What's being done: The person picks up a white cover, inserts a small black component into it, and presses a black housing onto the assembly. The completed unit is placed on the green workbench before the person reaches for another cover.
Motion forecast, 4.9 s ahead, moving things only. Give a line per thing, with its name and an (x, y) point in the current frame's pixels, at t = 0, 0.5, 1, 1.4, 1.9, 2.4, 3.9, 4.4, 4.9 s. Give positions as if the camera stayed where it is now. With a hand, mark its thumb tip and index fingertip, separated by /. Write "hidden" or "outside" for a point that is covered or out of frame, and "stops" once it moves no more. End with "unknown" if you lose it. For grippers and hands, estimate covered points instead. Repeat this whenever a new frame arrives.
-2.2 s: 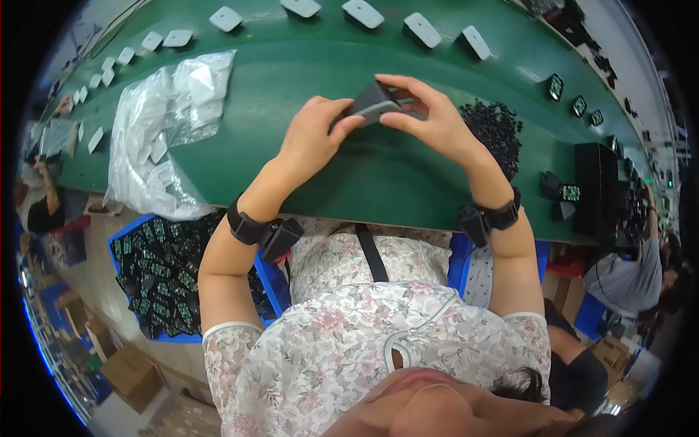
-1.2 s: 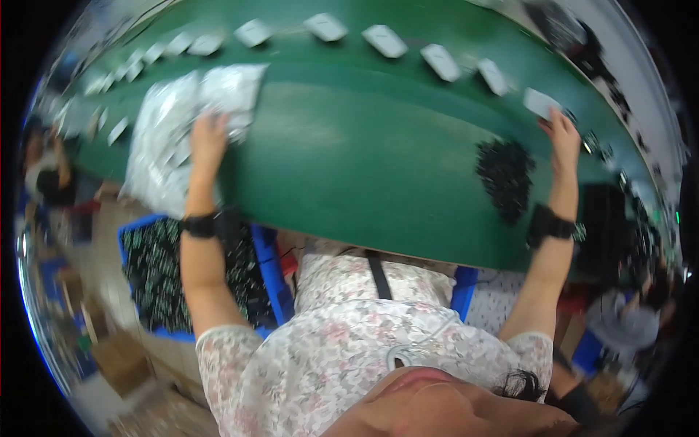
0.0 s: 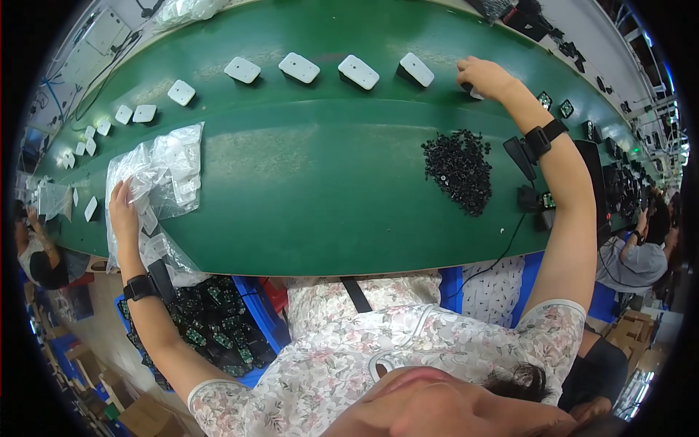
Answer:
black housing with white cover: (472, 90) (458, 76) stops
clear plastic bag of white covers: (156, 191) (158, 197) (150, 212) (147, 214) (132, 216) (150, 212) (173, 195) stops
white plastic cover: hidden hidden hidden hidden (107, 236) (107, 236) (124, 202) (83, 230) (92, 189)
left hand: (126, 200)/(127, 176) (109, 180)/(109, 165) (123, 192)/(103, 175) (171, 264)/(171, 268) (164, 216)/(166, 214) (175, 178)/(159, 171) (127, 213)/(117, 203) (85, 234)/(84, 237) (89, 199)/(83, 189)
right hand: (478, 87)/(462, 79) (482, 77)/(453, 55) (327, 99)/(306, 82) (185, 173)/(184, 144) (148, 116)/(145, 115) (175, 119)/(171, 121) (261, 139)/(248, 139) (291, 161)/(279, 165) (319, 166)/(310, 163)

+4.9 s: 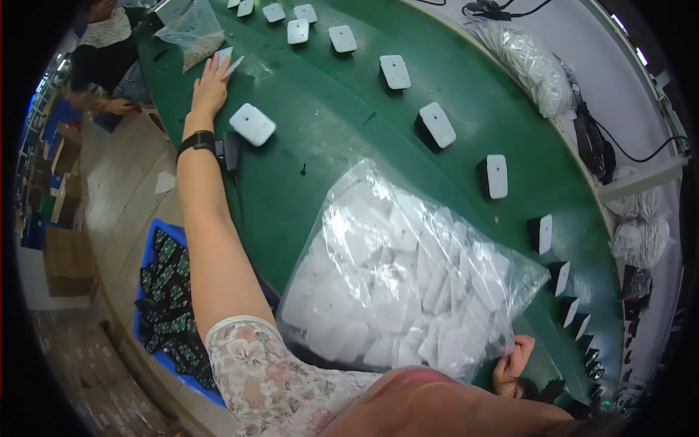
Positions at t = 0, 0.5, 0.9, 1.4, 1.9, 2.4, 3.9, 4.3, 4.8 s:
white plastic cover: (233, 68) (225, 93) (219, 102) (299, 81) (521, 360) (545, 369) (541, 375) (543, 373) (541, 369)
white plastic cover: (224, 56) (229, 95) (221, 105) (305, 90) (518, 360) (503, 360) stops
left hand: (221, 75)/(225, 55) (215, 101)/(219, 87) (238, 101)/(228, 96) (285, 86)/(296, 64) (506, 358)/(524, 355) (543, 361)/(546, 351) (530, 375)/(540, 369) (530, 374)/(533, 368) (530, 371)/(543, 351)
right hand: (504, 352)/(505, 348) (505, 346)/(505, 344) (500, 342)/(500, 342) (497, 335)/(499, 333) (542, 390)/(545, 388) (557, 373)/(559, 374) (537, 379)/(540, 378) (534, 378)/(535, 378) (535, 375)/(534, 375)

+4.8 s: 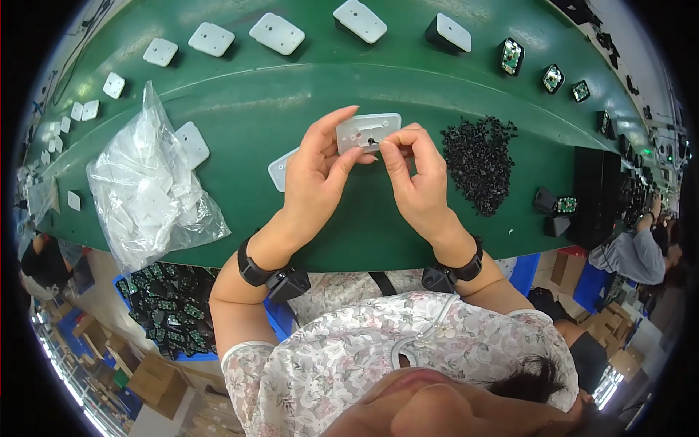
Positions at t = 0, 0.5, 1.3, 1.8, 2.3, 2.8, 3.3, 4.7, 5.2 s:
white plastic cover: (368, 132) (371, 136) (425, 202) (388, 192) (382, 199) (362, 227) hidden (482, 69) (495, 86)
white plastic cover: (286, 169) (286, 169) (286, 169) (286, 169) (286, 169) (286, 169) (286, 169) (307, 158) (286, 170)
black housing with circuit board: (510, 56) (510, 56) (510, 56) (492, 48) (404, 100) (364, 180) (359, 183) (460, 56) hidden
small black component: (371, 141) (366, 146) (365, 158) (365, 165) (365, 171) hidden hidden hidden hidden
left hand: (359, 146)/(352, 106) (360, 153)/(361, 144) (377, 155)/(380, 149) (364, 138)/(365, 139) (349, 189)/(356, 156) (326, 197)/(345, 168) (323, 205)/(351, 178) (302, 160)/(309, 127) (282, 164)/(273, 149)
right hand: (382, 146)/(387, 145) (374, 144)/(383, 148) (392, 163)/(408, 149) (482, 31)/(509, 30) (403, 113)/(409, 82) (383, 192)/(375, 169) (382, 198)/(368, 180) (469, 44)/(463, 31) (473, 88)/(475, 76)

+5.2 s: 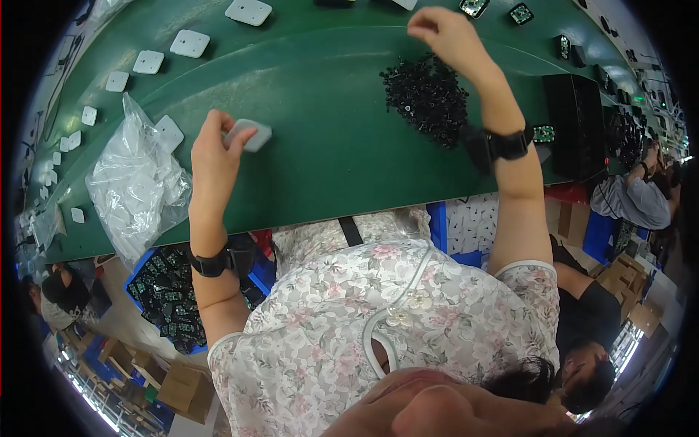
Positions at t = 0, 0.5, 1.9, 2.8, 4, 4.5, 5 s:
white plastic cover: (249, 135) (316, 138) (319, 123) (278, 127) hidden hidden (302, 114)
black housing with circuit board: (473, 5) (473, 5) (473, 5) outside (296, 126) (299, 126) (295, 103)
small black component: hidden hidden (318, 130) (272, 124) hidden hidden hidden
left hand: (245, 131)/(235, 119) (307, 139)/(314, 130) (314, 136)/(316, 133) (261, 109)/(265, 107) (270, 144)/(283, 114) (277, 150)/(294, 117) (299, 121)/(287, 97)
right hand: (416, 31)/(417, 20) (401, 52)/(403, 48) (326, 135)/(334, 127) outside (317, 127)/(299, 108) (331, 125)/(308, 109) (321, 100)/(311, 71)

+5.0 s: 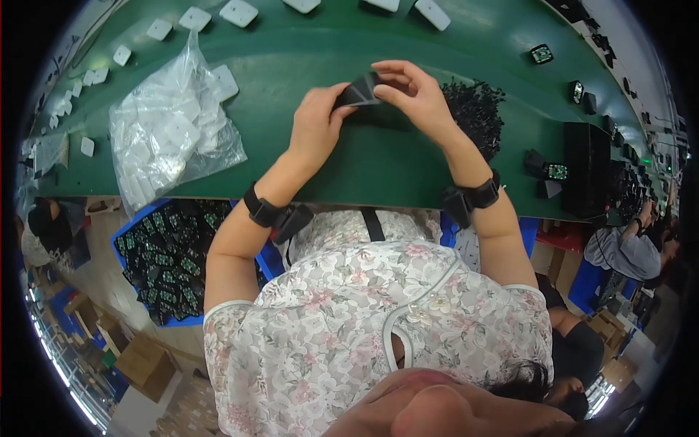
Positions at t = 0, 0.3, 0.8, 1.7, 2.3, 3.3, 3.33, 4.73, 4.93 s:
white plastic cover: (433, 13) (433, 13) (433, 13) (415, 13) (371, 79) (410, 16) (409, 14) (383, 4) (383, 4)
white plastic cover: (360, 104) (406, 74) (489, 41) (485, 31) stops
black housing with circuit board: (424, 19) (424, 19) (424, 19) (406, 18) (371, 90) (409, 23) (409, 22) (377, 13) (377, 13)
black housing with circuit board: (360, 91) (404, 57) (484, 46) (477, 36) stops
white plastic cover: (223, 83) (223, 83) (223, 83) (223, 83) (223, 83) (223, 83) (223, 83) (292, 66) (343, 86)
left hand: (349, 111)/(344, 87) (385, 100)/(385, 88) (370, 99)/(377, 95) (363, 65)/(367, 52) (361, 78)/(357, 57) (362, 77)/(348, 54) (359, 81)/(346, 58) (271, 75)/(274, 65) (321, 82)/(330, 71)
right hand: (379, 96)/(375, 68) (418, 72)/(418, 46) (487, 34)/(481, 24) (411, 31)/outside (378, 96)/(375, 56) (418, 12)/(416, 6) (419, 9)/(417, 3) (461, 113)/(467, 108) (457, 104)/(462, 105)

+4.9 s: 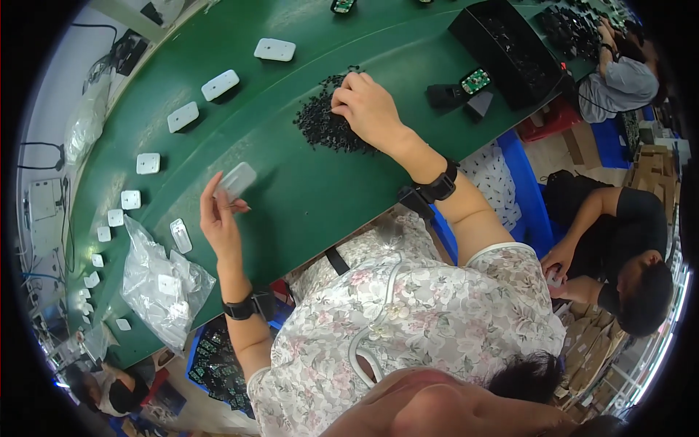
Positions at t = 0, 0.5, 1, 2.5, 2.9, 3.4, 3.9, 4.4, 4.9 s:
white plastic cover: (235, 182) (295, 165) (282, 175) (287, 189) (231, 210) (231, 204) (250, 201) (249, 213) hidden
black housing with circuit board: (442, 97) (442, 97) (442, 97) (442, 97) (442, 97) (442, 97) (426, 84) (237, 208) (236, 208)
small black component: hidden (314, 118) (284, 163) (283, 193) (227, 208) (229, 201) (260, 194) hidden hidden
left hand: (222, 190)/(222, 175) (289, 164)/(289, 152) (281, 168)/(281, 159) (274, 199)/(281, 191) (210, 196)/(213, 194) (248, 208)/(219, 198) (253, 212)/(241, 189) (249, 216)/(234, 193) (251, 222)/(246, 195)
right hand: (337, 106)/(341, 105) (318, 115)/(320, 108) (293, 163)/(292, 156) (292, 190)/(297, 177) (414, 99)/(428, 77) (431, 113)/(435, 87) (429, 78)/(437, 66) (266, 189)/(250, 181) (272, 195)/(251, 191)

